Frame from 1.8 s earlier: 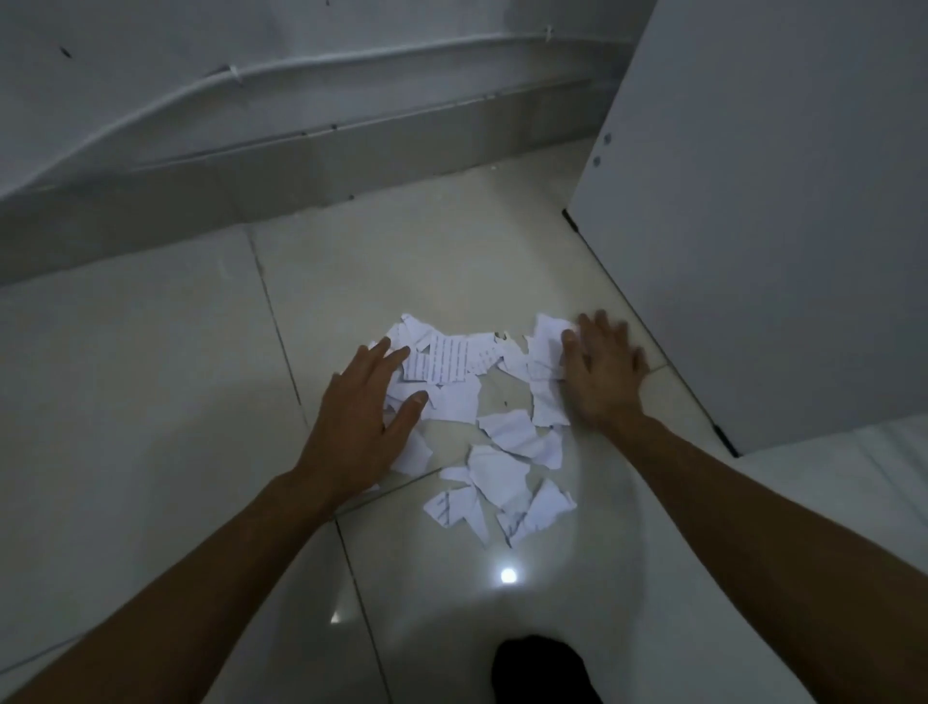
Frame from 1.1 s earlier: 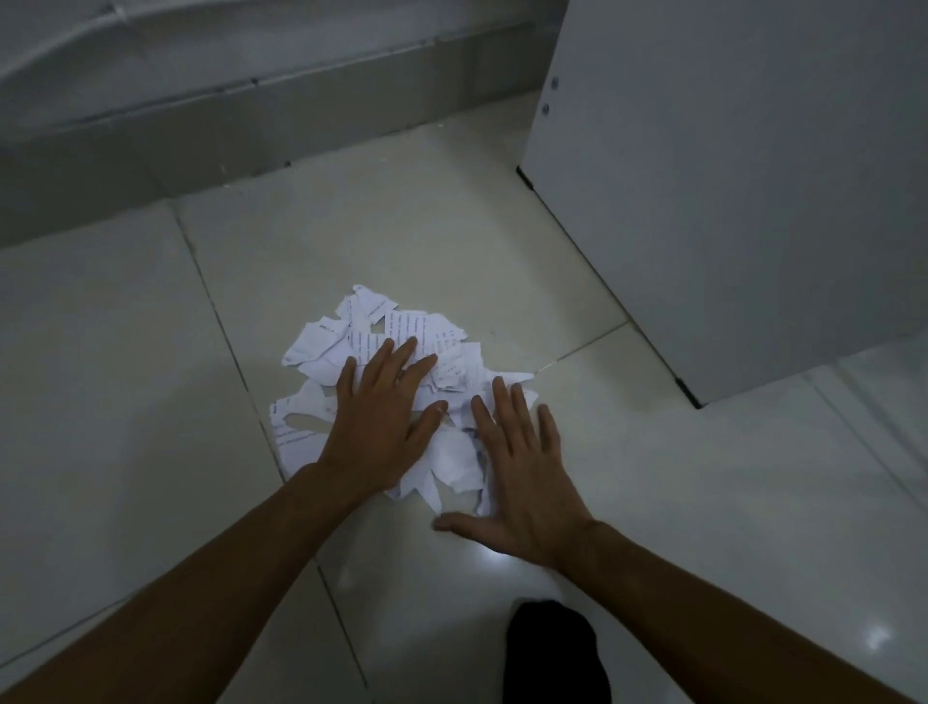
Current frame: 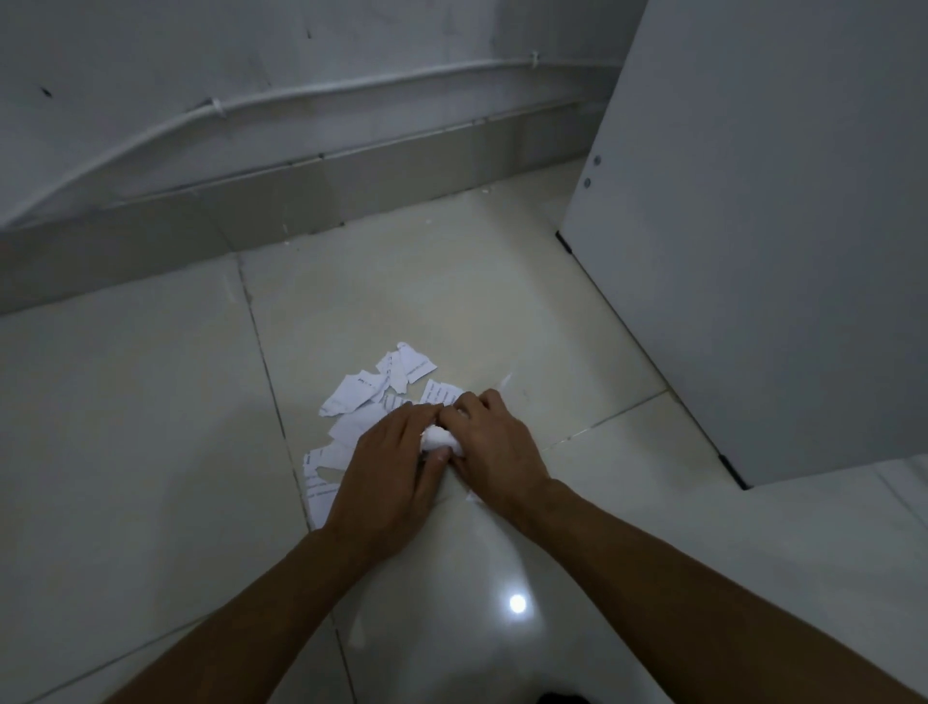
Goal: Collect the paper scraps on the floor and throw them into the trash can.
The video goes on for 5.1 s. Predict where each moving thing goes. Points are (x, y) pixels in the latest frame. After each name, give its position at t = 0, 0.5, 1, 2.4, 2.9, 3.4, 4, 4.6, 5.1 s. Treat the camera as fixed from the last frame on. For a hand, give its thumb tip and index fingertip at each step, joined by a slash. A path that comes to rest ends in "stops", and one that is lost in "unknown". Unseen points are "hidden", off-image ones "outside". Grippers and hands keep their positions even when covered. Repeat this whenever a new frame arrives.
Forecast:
large bunch of white paper scraps: (442, 428) (440, 388) (323, 322) hidden hidden hidden hidden hidden hidden
small bunch of white paper scraps: (352, 414) (352, 414) (352, 414) (352, 414) (352, 414) (352, 414) (352, 414) (352, 414) (358, 446)
left hand: (441, 440)/(441, 409) (427, 369)/(426, 357) (241, 316)/(257, 314) unknown
right hand: (446, 446)/(445, 427) (433, 373)/(420, 372) (257, 326)/(250, 321) unknown

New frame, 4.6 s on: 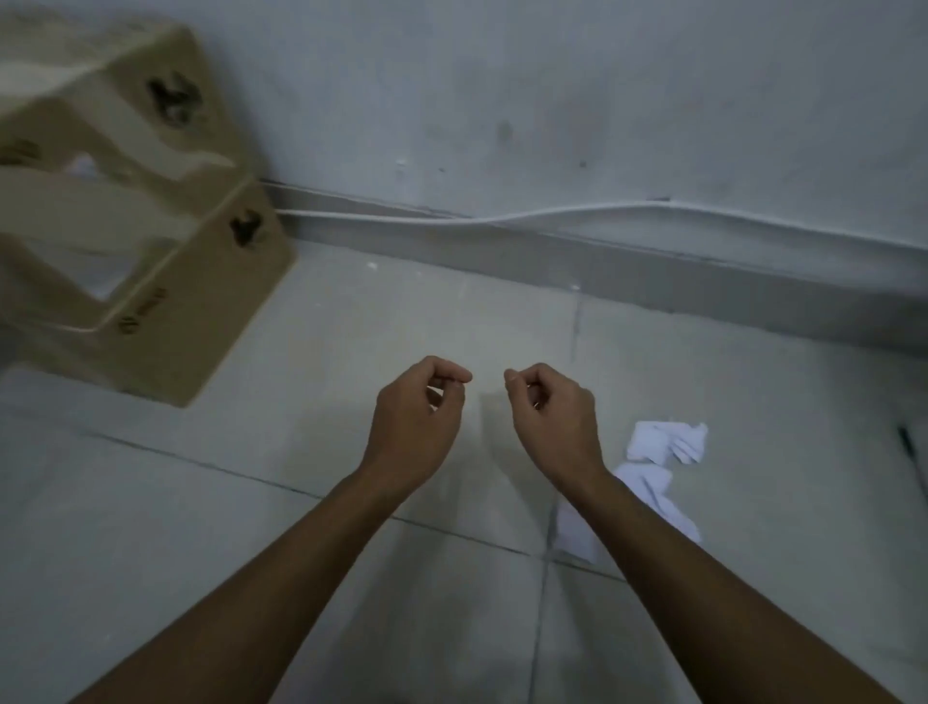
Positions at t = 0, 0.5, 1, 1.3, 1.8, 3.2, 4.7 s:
small bunch of white paper scraps: (645, 482) (640, 496) (640, 490) (624, 480) (609, 475) (610, 507) (276, 374)
left hand: (452, 382)/(469, 379) (622, 535)/(609, 465) (605, 489)/(609, 448) (605, 484)/(599, 450) (590, 465)/(592, 467) (571, 480)/(579, 463) (211, 415)/(227, 402)
right hand: (513, 372)/(513, 397) (653, 437)/(649, 412) (647, 520)/(680, 468) (575, 525)/(638, 460) (573, 479)/(591, 463) (600, 491)/(599, 509) (296, 356)/(301, 390)

